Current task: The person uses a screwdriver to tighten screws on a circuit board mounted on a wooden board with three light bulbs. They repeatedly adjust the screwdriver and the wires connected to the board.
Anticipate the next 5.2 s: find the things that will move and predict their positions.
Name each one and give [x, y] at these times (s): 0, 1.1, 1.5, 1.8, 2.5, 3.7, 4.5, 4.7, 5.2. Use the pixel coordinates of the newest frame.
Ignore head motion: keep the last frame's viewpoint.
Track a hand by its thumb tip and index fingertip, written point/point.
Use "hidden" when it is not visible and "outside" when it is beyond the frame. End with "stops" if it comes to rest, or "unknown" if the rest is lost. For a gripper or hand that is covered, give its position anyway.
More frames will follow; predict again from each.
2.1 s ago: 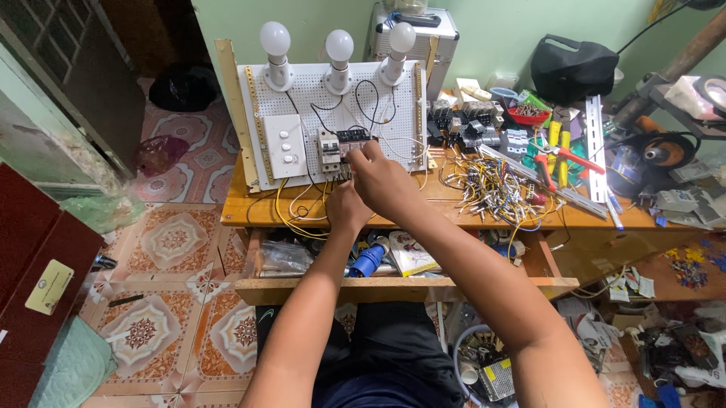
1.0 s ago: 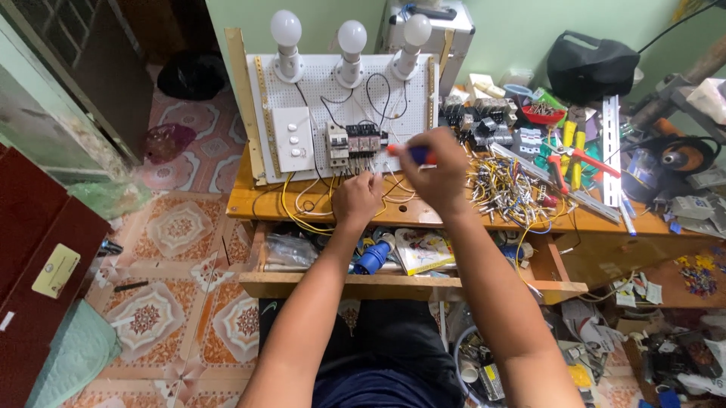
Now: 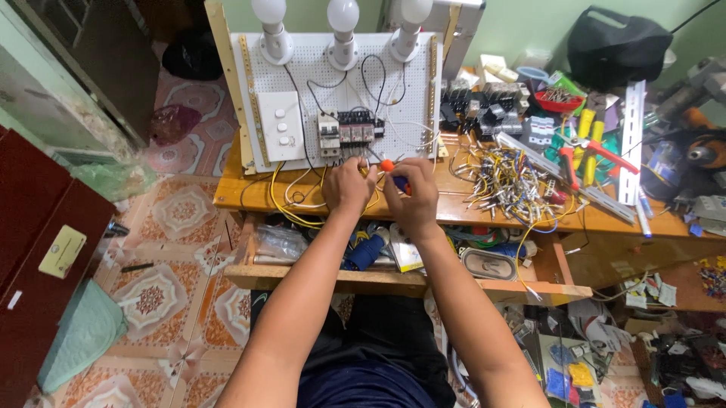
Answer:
blue and orange screwdriver: [391, 171] [379, 162] [375, 159] stops
left hand: [374, 169]/[365, 172] [366, 169]/[364, 175] [366, 171]/[364, 176] [366, 172]/[363, 177] [376, 181]/[373, 180] [366, 172]/[361, 164] [366, 169]/[359, 156] [366, 170]/[361, 163] [364, 167]/[361, 165]
right hand: [386, 172]/[391, 175] [364, 160]/[366, 147] [383, 160]/[375, 152] [374, 163]/[364, 149] [370, 164]/[367, 146] [379, 166]/[376, 143] [382, 169]/[375, 146] [380, 169]/[372, 151] [376, 166]/[377, 151]

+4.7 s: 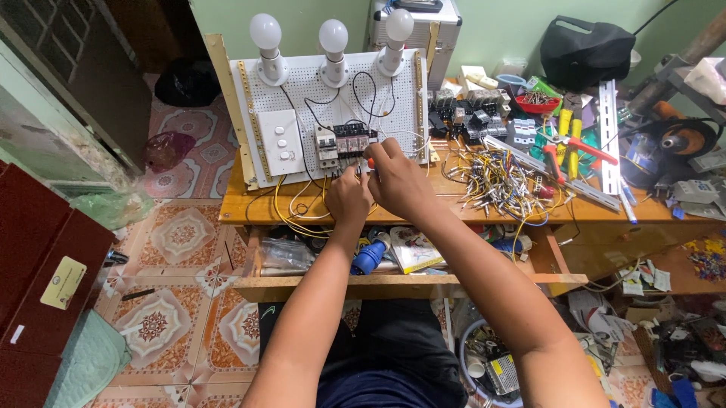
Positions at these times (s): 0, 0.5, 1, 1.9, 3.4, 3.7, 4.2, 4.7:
left hand: [362, 176]/[356, 170] [360, 174]/[357, 172] [360, 176]/[357, 173] [359, 175]/[359, 181] [357, 173]/[356, 182] [359, 176]/[358, 184] [365, 181]/[362, 186] [369, 181]/[365, 187]
right hand: [376, 173]/[367, 156] [372, 171]/[372, 157] [370, 172]/[377, 160] [370, 172]/[379, 161] [363, 166]/[364, 152] [369, 179]/[368, 165] [370, 167]/[367, 157] [371, 164]/[368, 152]

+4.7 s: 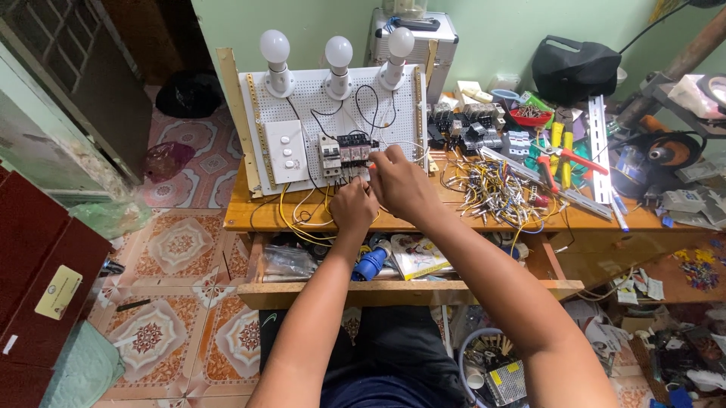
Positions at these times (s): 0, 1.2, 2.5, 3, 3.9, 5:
blue and orange screwdriver: [370, 165] [368, 166] [372, 170] [373, 173] [368, 177] [375, 180]
right hand: [373, 171]/[371, 159] [374, 175]/[365, 157] [369, 177]/[368, 158] [368, 181]/[370, 167] [371, 188]/[367, 174] [367, 180]/[368, 177]

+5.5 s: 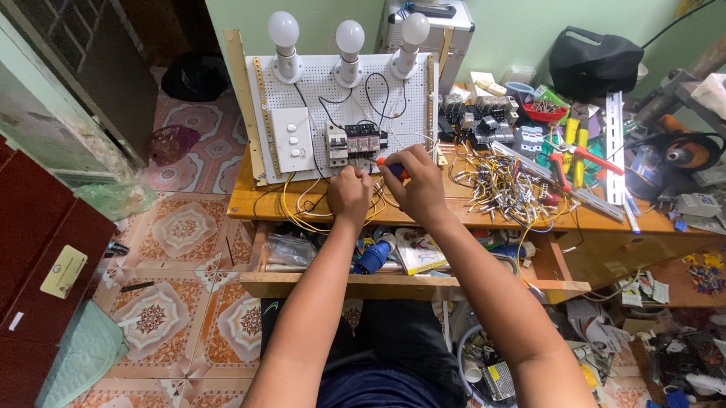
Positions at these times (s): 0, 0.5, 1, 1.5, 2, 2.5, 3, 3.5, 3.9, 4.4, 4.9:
blue and orange screwdriver: [389, 165] [373, 168] [372, 160] [372, 152] [377, 150] [375, 155] [372, 159] [370, 163] [371, 165] [372, 168] [383, 168]
left hand: [366, 176]/[365, 179] [364, 175]/[362, 186] [365, 180]/[361, 186] [371, 182]/[366, 184] [377, 187]/[368, 185] [377, 183]/[369, 193] [370, 187]/[363, 179] [368, 179]/[361, 171] [363, 178]/[356, 167] [367, 178]/[356, 169] [364, 179]/[360, 177]
right hand: [384, 167]/[387, 162] [372, 174]/[368, 165] [362, 168]/[361, 149] [366, 168]/[358, 151] [371, 169]/[381, 156] [374, 164]/[379, 152] [376, 176]/[367, 159] [373, 177]/[373, 162] [374, 177]/[372, 163] [378, 177]/[381, 164] [375, 176]/[378, 163]

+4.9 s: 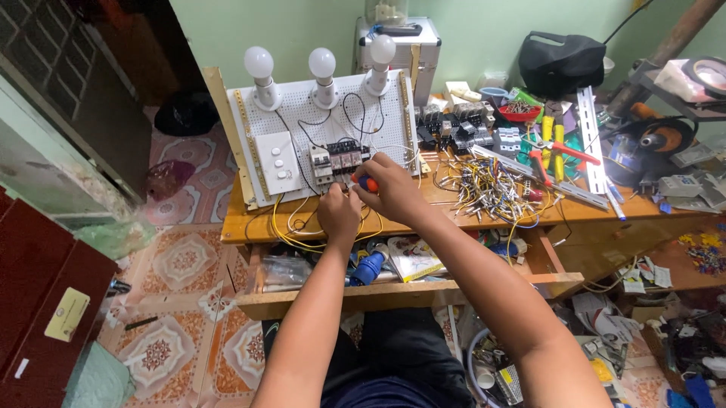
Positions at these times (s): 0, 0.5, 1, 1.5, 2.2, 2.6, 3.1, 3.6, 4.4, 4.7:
blue and orange screwdriver: [363, 181] [354, 186] [354, 186] [349, 177] [345, 181] [345, 181] [344, 183] [345, 183] [348, 176] [348, 178]
right hand: [356, 190]/[358, 177] [347, 188]/[351, 181] [351, 192]/[353, 183] [339, 180]/[359, 178] [351, 191]/[351, 181] [341, 188]/[346, 177] [349, 187]/[343, 179] [345, 197]/[341, 183] [348, 182]/[345, 159] [348, 184]/[343, 160]

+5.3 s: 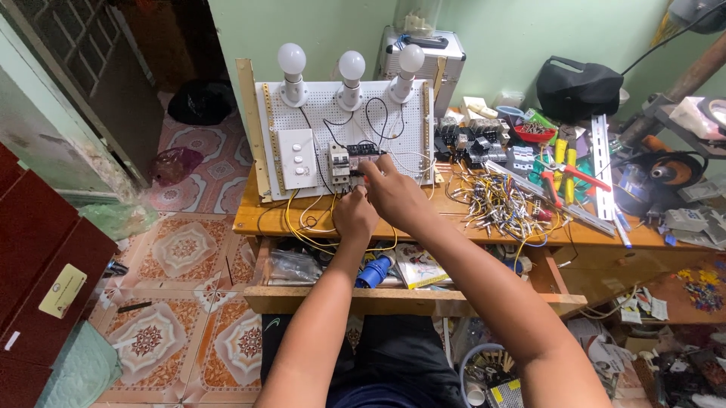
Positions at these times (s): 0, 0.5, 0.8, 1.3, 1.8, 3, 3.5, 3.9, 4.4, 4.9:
blue and orange screwdriver: [366, 178] [373, 177] [371, 179] [374, 181] [374, 184] [373, 180] [376, 181] [384, 183] [380, 187] [368, 192]
left hand: [368, 200]/[362, 197] [366, 196]/[363, 200] [367, 196]/[364, 198] [369, 198]/[363, 198] [368, 196]/[363, 199] [369, 198]/[366, 201] [350, 199]/[350, 199] [353, 199]/[349, 204] [352, 193]/[349, 203] [378, 201]/[363, 177]
right hand: [372, 186]/[363, 166] [371, 183]/[375, 172] [373, 185]/[374, 175] [370, 188]/[376, 177] [373, 198]/[374, 180] [369, 186]/[384, 179] [369, 184]/[382, 179] [377, 183]/[383, 176] [374, 188]/[382, 181] [363, 195]/[364, 182]

